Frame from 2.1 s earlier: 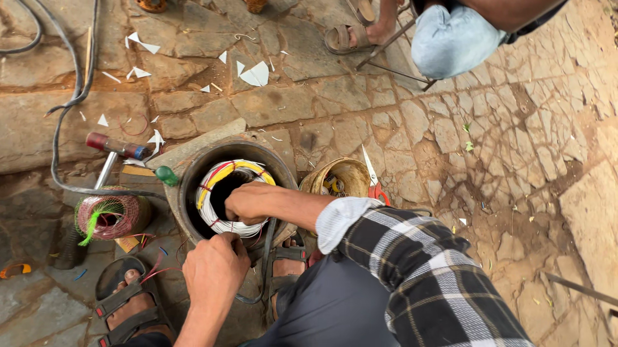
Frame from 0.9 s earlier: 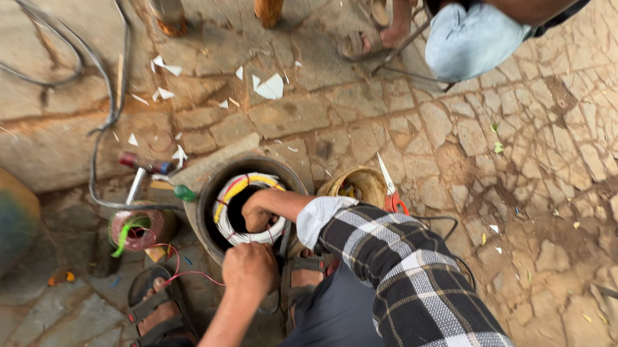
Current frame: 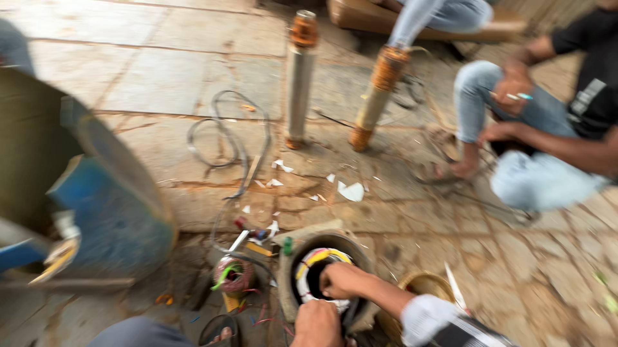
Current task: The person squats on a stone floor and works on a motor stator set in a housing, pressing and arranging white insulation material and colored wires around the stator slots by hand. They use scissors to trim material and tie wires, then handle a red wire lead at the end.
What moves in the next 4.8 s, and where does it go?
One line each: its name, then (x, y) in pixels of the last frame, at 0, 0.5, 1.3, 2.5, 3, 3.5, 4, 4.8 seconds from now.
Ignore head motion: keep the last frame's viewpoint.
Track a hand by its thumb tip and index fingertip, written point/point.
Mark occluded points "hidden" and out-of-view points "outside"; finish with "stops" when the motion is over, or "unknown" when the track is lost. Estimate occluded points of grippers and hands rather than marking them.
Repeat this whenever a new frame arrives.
thin red tie wire: (275, 320) (268, 302) (267, 299) outside (325, 332) (258, 322) (269, 319) (326, 324)
left hand: (342, 336)/(327, 321) (329, 295)/(322, 298) (338, 294)/(336, 288) outside outside (312, 320)/(314, 320) (318, 313)/(327, 307) (324, 338)/outside
right hand: (328, 295)/(324, 291) (336, 294)/(329, 291) (344, 289)/(344, 289) (314, 280)/(317, 284) (329, 297)/(332, 301) (342, 314)/(350, 312) (337, 336)/(340, 330) (336, 298)/(341, 296)

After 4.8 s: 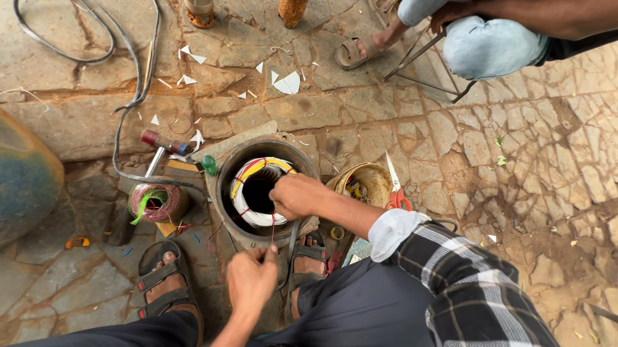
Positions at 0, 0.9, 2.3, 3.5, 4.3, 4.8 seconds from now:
red-handled scissors: (397, 191) (397, 191) (262, 283) (265, 237) (429, 204) (400, 199)
thin red tie wire: (273, 231) (272, 226) (267, 207) (268, 188) hidden hidden
left hand: (272, 246)/(270, 254) (278, 237)/(273, 238) (259, 188)/(262, 193) (253, 186)/(259, 192) (255, 209)/(251, 199) (260, 215)/(259, 218)
right hand: (281, 205)/(286, 202) (395, 172)/(399, 165) (297, 290)/(259, 328) (292, 240)/(259, 254) (415, 218)/(425, 229) (398, 218)/(407, 224)

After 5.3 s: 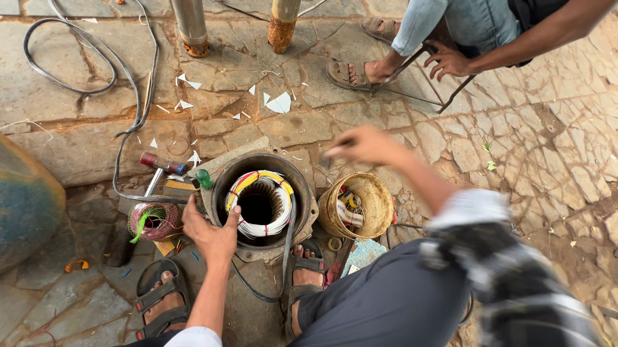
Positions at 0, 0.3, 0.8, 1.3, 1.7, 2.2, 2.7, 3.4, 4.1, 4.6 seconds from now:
thin red tie wire: hidden hidden hidden hidden hidden hidden (173, 296) (161, 292) (157, 297) (152, 298)
flat gray motor lead cable: (287, 255) (287, 255) (287, 255) (287, 255) (287, 255) (287, 255) (259, 278) (256, 303) (257, 309) (256, 304)
left hand: (238, 207)/(192, 194) (233, 211)/(207, 190) (238, 191)/(209, 162) (248, 185)/(217, 153) (252, 184)/(216, 151) (252, 185)/(220, 146) (237, 325)/(245, 298) (240, 323)/(224, 330) (231, 338)/(225, 331) (233, 328)/(220, 320)
right hand: (329, 158)/(334, 154) (280, 174)/(280, 162) (288, 188)/(304, 174) (265, 183)/(263, 146) (272, 189)/(269, 148) (290, 229)/(281, 219) (293, 240)/(279, 228) (290, 245)/(279, 236) (290, 246)/(269, 243) (294, 232)/(286, 224)

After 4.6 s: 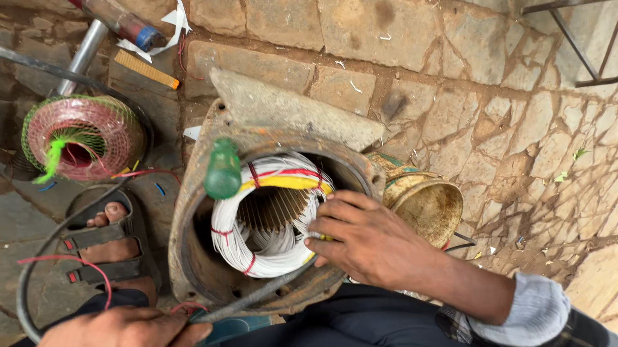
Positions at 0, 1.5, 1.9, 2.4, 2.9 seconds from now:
thin red tie wire: (82, 262) (180, 316) (176, 312) outside outside
flat gray motor lead cable: (232, 307) (254, 270) (262, 273) outside outside
left hand: (197, 327)/(181, 306) (267, 296)/(265, 285) (272, 294)/(257, 288) outside outside
right hand: (318, 271)/(309, 246) (310, 250)/(291, 231) (305, 246)/(292, 229) outside outside

